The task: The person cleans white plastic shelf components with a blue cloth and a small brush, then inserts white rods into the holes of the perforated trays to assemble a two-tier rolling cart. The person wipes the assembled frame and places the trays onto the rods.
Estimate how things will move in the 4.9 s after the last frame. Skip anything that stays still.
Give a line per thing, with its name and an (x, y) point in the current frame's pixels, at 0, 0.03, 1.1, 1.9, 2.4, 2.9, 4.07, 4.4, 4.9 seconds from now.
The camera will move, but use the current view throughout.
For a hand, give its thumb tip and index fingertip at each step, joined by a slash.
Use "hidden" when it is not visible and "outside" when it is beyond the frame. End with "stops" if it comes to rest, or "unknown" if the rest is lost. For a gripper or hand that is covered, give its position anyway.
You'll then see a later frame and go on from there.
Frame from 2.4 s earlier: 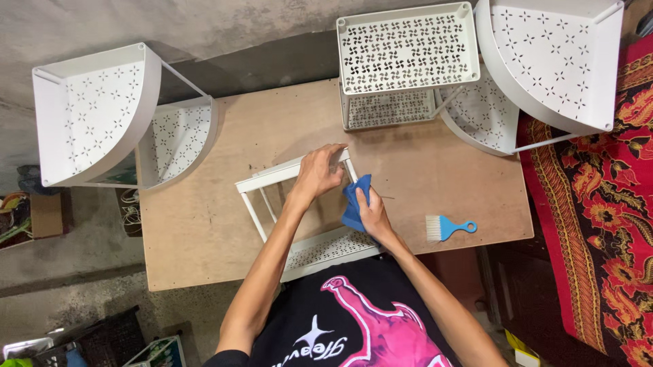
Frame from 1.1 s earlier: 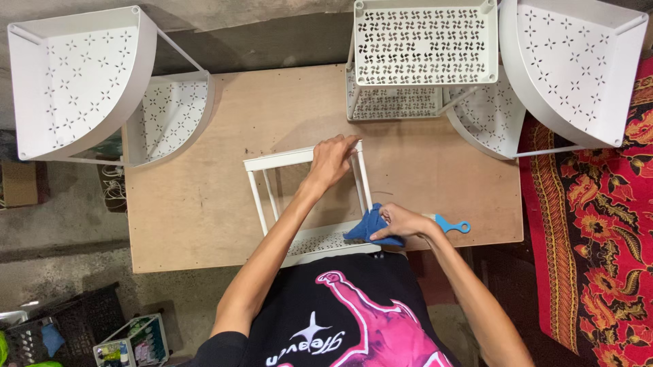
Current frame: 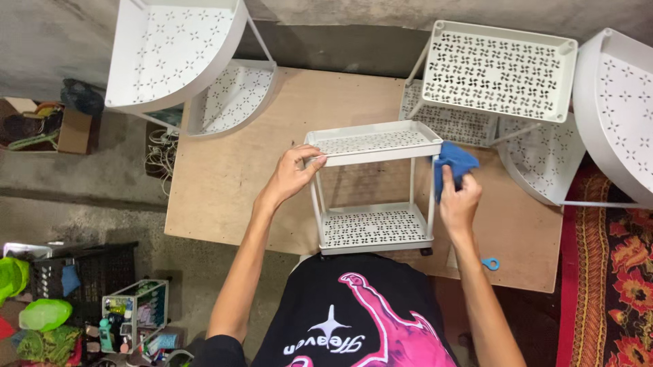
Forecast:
blue cloth: (453, 166) (455, 166) (316, 231) (320, 203) (319, 242) (315, 242) (322, 200) (322, 240) (320, 226)
right hand: (444, 168)/(444, 176) (444, 170)/(444, 176) (315, 234)/(312, 231) (321, 202)/(320, 199) (322, 245)/(323, 238) (318, 242)/(311, 229) (326, 195)/(324, 199) (323, 236)/(324, 232) (324, 216)/(319, 214)

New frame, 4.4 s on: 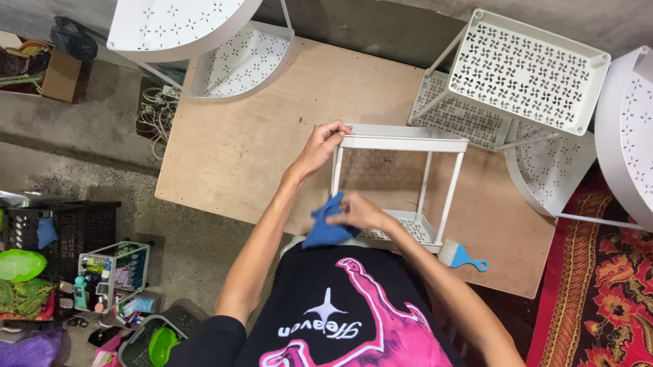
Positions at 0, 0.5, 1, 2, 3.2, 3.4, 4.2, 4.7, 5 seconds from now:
white two-tier rolling cart: (393, 187) (393, 187) (393, 186) (387, 183) (367, 165) (355, 160) (364, 180) (369, 184) (376, 182)
blue cloth: (328, 223) (326, 208) (335, 172) (345, 176) (367, 241) (356, 240) (411, 221) (424, 213) (387, 205)
white plastic rod: (449, 198) (450, 198) (451, 197) (446, 191) (435, 152) (423, 144) (379, 164) (379, 165) (383, 146)
left hand: (343, 136)/(350, 139) (343, 136)/(349, 139) (343, 136)/(348, 139) (338, 144)/(337, 141) (349, 137)/(351, 125) (366, 139)/(364, 118) (325, 127)/(333, 123) (330, 126)/(336, 122) (340, 127)/(346, 125)
right hand: (329, 219)/(330, 215) (331, 199)/(325, 196) (338, 159)/(338, 169) (362, 172)/(355, 175) (357, 219)/(356, 195) (340, 212)/(341, 204) (402, 196)/(392, 192) (450, 193)/(426, 178) (418, 187)/(387, 173)

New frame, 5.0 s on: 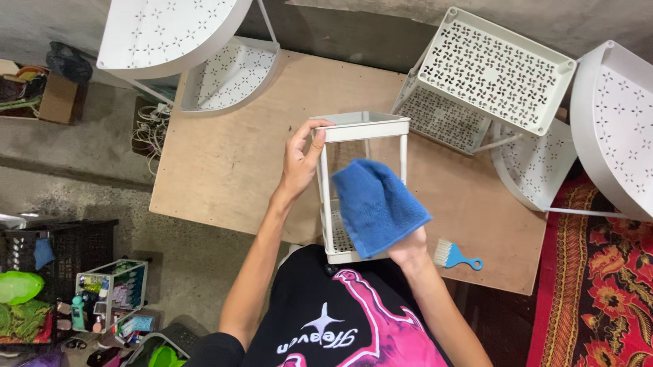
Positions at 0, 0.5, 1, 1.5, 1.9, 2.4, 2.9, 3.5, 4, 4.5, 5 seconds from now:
white two-tier rolling cart: (362, 183) (362, 190) (367, 193) (373, 193) (376, 194) (376, 198) (378, 200) (381, 201) (381, 203) stops
blue cloth: (375, 206) (315, 220) (326, 182) (332, 196) (325, 238) (336, 190) (340, 171) (345, 176) (341, 181) (325, 221) (334, 180)
white plastic rod: (367, 149) (368, 171) (372, 167) (379, 166) (385, 179) (386, 174) (391, 168) (391, 168) (391, 184) (386, 179) (385, 179)
left hand: (325, 132)/(332, 130) (331, 133)/(337, 131) (323, 128)/(343, 132) (342, 138)/(350, 132) (341, 137)/(350, 135) (343, 153)/(348, 134) (350, 160)/(353, 134) (354, 155)/(360, 137) (354, 164)/(362, 138) (330, 151)/(345, 132) (335, 155)/(350, 137)
right hand: (404, 187)/(374, 175) (315, 234)/(311, 226) (327, 169)/(320, 176) (328, 197)/(328, 194) (328, 258)/(322, 240) (337, 183)/(334, 182) (341, 156)/(337, 161) (355, 166)/(347, 166) (357, 161)/(342, 163) (320, 232)/(317, 218) (332, 170)/(328, 170)

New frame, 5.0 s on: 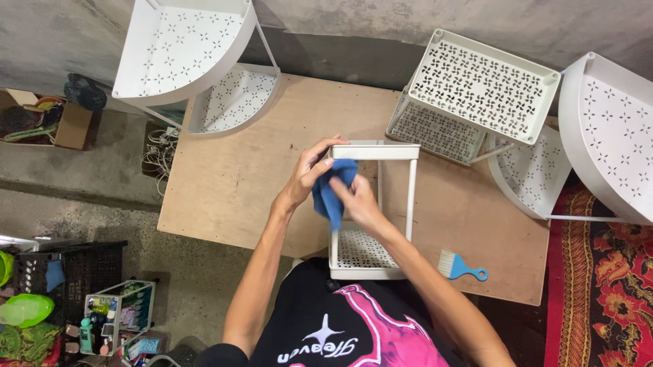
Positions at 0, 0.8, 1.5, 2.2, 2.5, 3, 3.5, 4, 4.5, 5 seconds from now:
white two-tier rolling cart: (371, 209) (373, 211) (369, 199) (356, 195) (367, 190) (373, 198) (380, 203) (382, 206) stops
blue cloth: (333, 190) (332, 209) (340, 177) (405, 181) (420, 175) (448, 185) (334, 226) (328, 220) (334, 189) (327, 221)
white plastic rod: (380, 187) (381, 186) (350, 181) (328, 178) (324, 180) (323, 188) (321, 189) hidden hidden hidden
left hand: (331, 165)/(346, 148) (335, 163)/(349, 147) (313, 143)/(334, 123) (298, 141)/(294, 125) (303, 144)/(307, 139) (322, 152)/(324, 147) (332, 158)/(328, 149) (322, 154)/(335, 154) (328, 156)/(338, 158) (328, 156)/(334, 157)
right hand: (331, 180)/(328, 180) (331, 216)/(328, 208) (345, 168)/(338, 164) (412, 173)/(405, 169) (437, 160)/(421, 163) (451, 186)/(455, 198) (335, 222)/(330, 222) (322, 222)/(323, 215) (332, 181)/(331, 184) (320, 224)/(320, 218)

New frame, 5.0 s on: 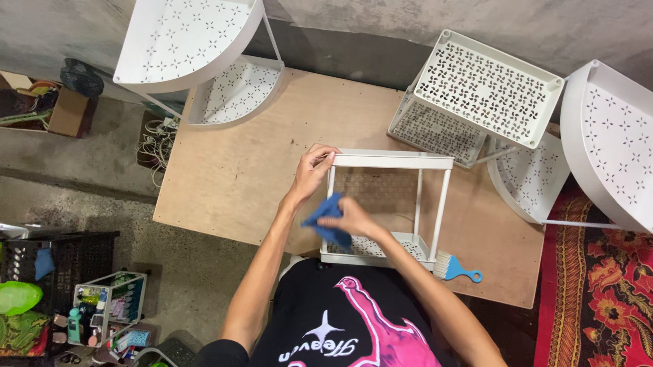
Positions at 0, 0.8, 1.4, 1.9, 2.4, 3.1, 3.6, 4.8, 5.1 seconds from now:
blue cloth: (329, 219) (334, 188) (329, 203) (330, 234) (327, 200) (331, 188) (328, 217) (322, 209) (320, 239)
right hand: (322, 222)/(321, 215) (329, 180)/(328, 181) (324, 203)/(323, 197) (326, 239)/(334, 239) (335, 189)/(326, 185) (331, 174)/(331, 180) (325, 225)/(322, 217) (326, 198)/(321, 197) (320, 245)/(319, 242)

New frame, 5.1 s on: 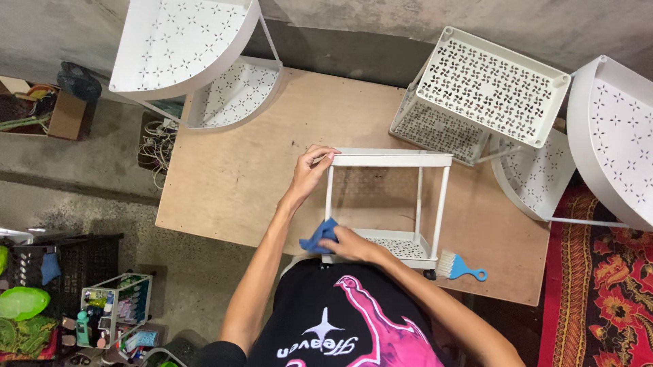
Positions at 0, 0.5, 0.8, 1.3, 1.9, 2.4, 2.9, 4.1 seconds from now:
white two-tier rolling cart: (385, 207) (386, 206) (380, 201) (385, 194) (364, 179) (365, 175) (358, 179) (368, 180)
blue cloth: (319, 239) (332, 185) (319, 232) (459, 188) (457, 223) (415, 214) (409, 217) (414, 225)
white plastic rod: hidden hidden hidden (334, 190) (322, 185) (321, 180) (313, 189) (333, 179)
left hand: (332, 155)/(338, 155) (332, 155)/(338, 154) (329, 156)/(332, 151) (330, 156)/(329, 147) (310, 139)/(308, 132) (300, 148)/(298, 137) (313, 165)/(304, 148) (314, 151)/(312, 140)
right hand: (319, 244)/(318, 242) (329, 175)/(326, 171) (320, 240)/(316, 230) (478, 192)/(467, 190) (441, 247)/(438, 230) (409, 240)/(408, 211) (408, 245)/(404, 210) (409, 248)/(406, 224)

